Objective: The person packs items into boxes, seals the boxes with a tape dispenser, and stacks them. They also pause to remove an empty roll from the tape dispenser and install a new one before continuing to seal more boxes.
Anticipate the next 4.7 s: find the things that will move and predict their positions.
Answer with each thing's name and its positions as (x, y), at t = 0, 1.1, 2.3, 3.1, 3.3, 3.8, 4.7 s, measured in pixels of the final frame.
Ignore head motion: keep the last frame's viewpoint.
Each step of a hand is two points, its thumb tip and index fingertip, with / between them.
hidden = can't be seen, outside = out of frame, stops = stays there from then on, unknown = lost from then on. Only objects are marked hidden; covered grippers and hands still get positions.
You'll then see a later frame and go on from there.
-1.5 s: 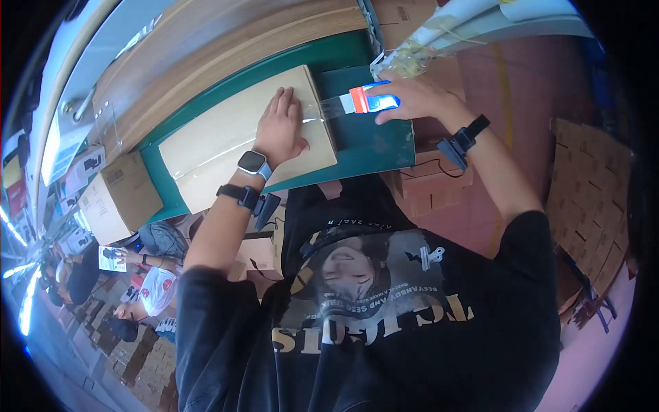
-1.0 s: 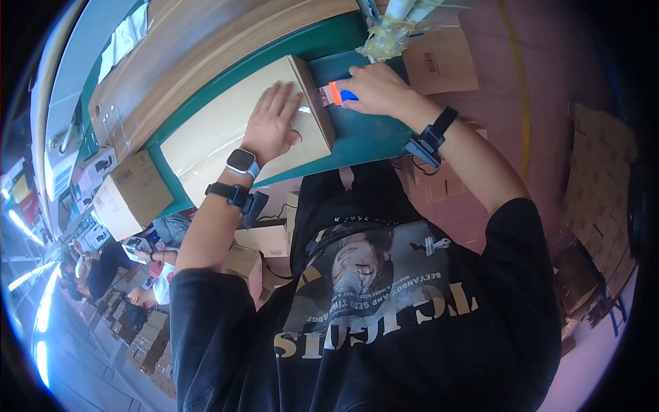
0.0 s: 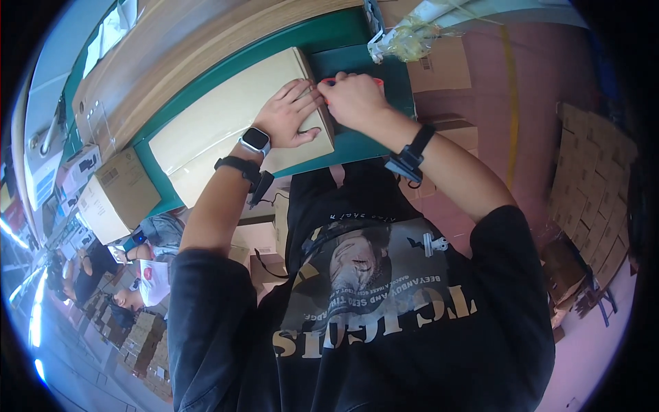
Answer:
orange and blue tape dispenser: (352, 82) (380, 128) (359, 145) (375, 124) (373, 123) (339, 147) (359, 107)
empty tape roll core: hidden (381, 143) (340, 161) (330, 179) (326, 185) (318, 199) (295, 183)
left hand: (316, 127)/(321, 96) (348, 152)/(347, 142) (337, 147)/(339, 135) (339, 191)/(340, 183) (341, 186)/(344, 177) (309, 188)/(325, 170) (280, 168)/(285, 160)
right hand: (332, 100)/(332, 88) (391, 131)/(391, 121) (354, 174)/(357, 126) (353, 190)/(346, 128) (357, 193)/(345, 125) (340, 197)/(332, 130) (352, 117)/(372, 103)

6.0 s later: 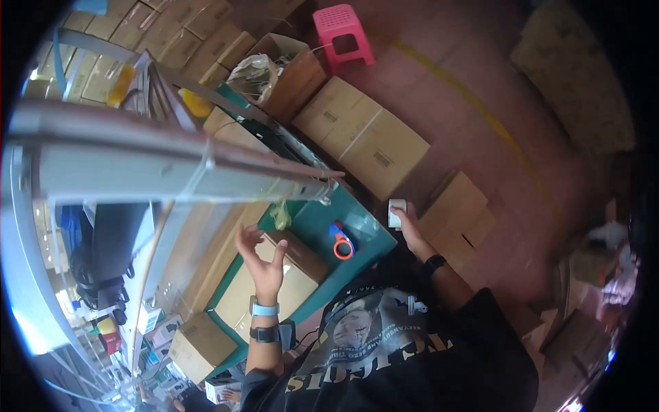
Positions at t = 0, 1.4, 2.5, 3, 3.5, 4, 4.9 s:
stack of yellow tape rolls: hidden (191, 108) (191, 108) (191, 108) (191, 108) (180, 99) (227, 71)
left hand: (284, 243)/(249, 223) (279, 204)/(259, 210) (275, 215)/(251, 219) (263, 214)/(243, 218) (263, 235)/(242, 243) (271, 258)/(247, 269) (290, 283)/(262, 288)
right hand: (388, 211)/(394, 198) (249, 121)/(249, 117) (244, 116)/(244, 115) (207, 100)/(209, 98) (199, 97)/(190, 97) (193, 103)/(180, 104) (236, 66)/(242, 61)

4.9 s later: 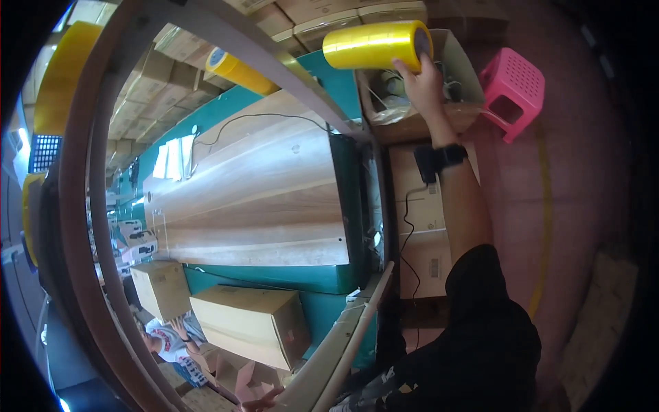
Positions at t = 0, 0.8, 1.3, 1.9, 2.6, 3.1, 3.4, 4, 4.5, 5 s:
stack of yellow tape rolls: (375, 46) (460, 378) outside outside (222, 402) (98, 307) (85, 284) (77, 277) (86, 283) (86, 283)
yellow tape roll: hidden hidden outside outside outside (238, 407) (228, 402) (214, 400) (201, 387) (191, 388)
left hand: (274, 376)/(247, 357) (277, 390)/(265, 374) outside outside outside/(194, 384) (78, 319)/(83, 307) (67, 301)/(66, 288) (71, 294)/(70, 285) (197, 403)/(197, 369) (201, 408)/(182, 373)
right hand: (396, 60)/(408, 56) outside/(513, 388) outside outside outside outside/(241, 405) (227, 408)/(233, 401) (215, 411)/(222, 403) (210, 400)/(211, 394) (193, 394)/(198, 388)

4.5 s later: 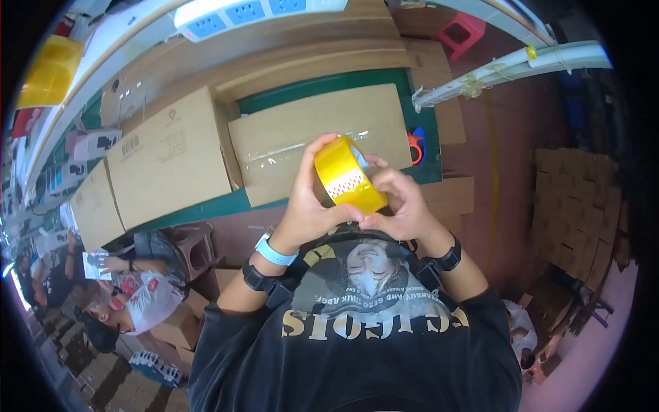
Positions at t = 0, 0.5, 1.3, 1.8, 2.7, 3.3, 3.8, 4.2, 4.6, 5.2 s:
yellow tape roll: (350, 176) (331, 190) (278, 202) (269, 201) (253, 207) (259, 202) (274, 189) (373, 160) (404, 156) (416, 151)
left hand: (362, 217)/(335, 136) (364, 240)/(310, 147) (309, 272)/(255, 143) (311, 272)/(240, 149) (312, 264)/(214, 167) (317, 254)/(220, 165) (322, 243)/(230, 159) (373, 206)/(365, 112) (398, 193)/(423, 123) (408, 195)/(429, 116)
right hand: (358, 224)/(366, 193) (349, 192)/(342, 186) (291, 238)/(281, 177) (293, 252)/(275, 217) (285, 255)/(292, 233) (289, 238)/(296, 221) (323, 213)/(312, 196) (391, 182)/(373, 179) (408, 175)/(391, 166) (418, 168)/(404, 166)

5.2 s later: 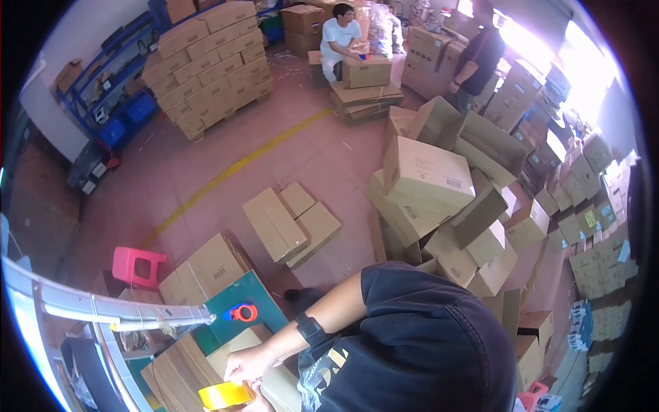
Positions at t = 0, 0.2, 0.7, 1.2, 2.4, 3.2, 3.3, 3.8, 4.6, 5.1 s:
yellow tape roll: (226, 396) (223, 383) (223, 383) (227, 406) (216, 396) (206, 392) (212, 407) outside (227, 407) (243, 387)
left hand: (255, 377)/(204, 408) (255, 366)/(198, 395) (258, 369)/(197, 391) (256, 388)/outside (248, 378)/(194, 408) (239, 391)/(186, 410) (242, 389)/(191, 411) (239, 403)/outside (246, 389)/(210, 411) (247, 383)/(222, 395)
right hand: (235, 382)/(239, 391) (233, 373)/(232, 383) (237, 378)/(228, 381) (237, 393)/(229, 400) (226, 385)/(216, 392) (230, 398)/(228, 397) (226, 395)/(221, 397) (225, 403)/(217, 405) (229, 396)/(220, 396) (241, 384)/(233, 388)

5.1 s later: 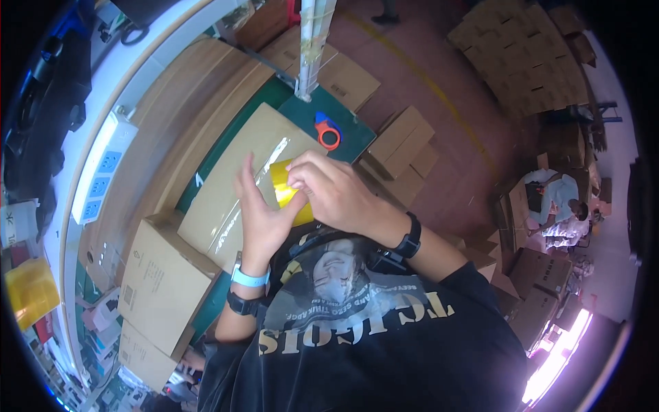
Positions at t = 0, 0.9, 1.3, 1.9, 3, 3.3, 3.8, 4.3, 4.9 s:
orange and blue tape dispenser: (326, 131) (324, 143) (339, 127) (322, 125) (290, 227) (296, 224) (311, 235) (319, 226) (297, 208)
yellow tape roll: (292, 192) (332, 203) (340, 183) (304, 177) (253, 225) (238, 228) (246, 232) (271, 208) (254, 195)
left hand: (291, 190)/(255, 157) (320, 192)/(320, 191) (332, 166)/(332, 167) (277, 157)/(284, 157) (219, 216)/(229, 210) (243, 249)/(237, 242) (282, 297)/(272, 274) (321, 306)/(306, 298) (302, 287)/(298, 281)
right hand: (302, 191)/(298, 185) (331, 144)/(337, 136) (343, 129)/(354, 121) (336, 153)/(351, 141) (283, 247)/(273, 222) (276, 244)/(271, 221) (279, 243)/(283, 223) (290, 228)/(301, 219) (273, 219)/(277, 197)

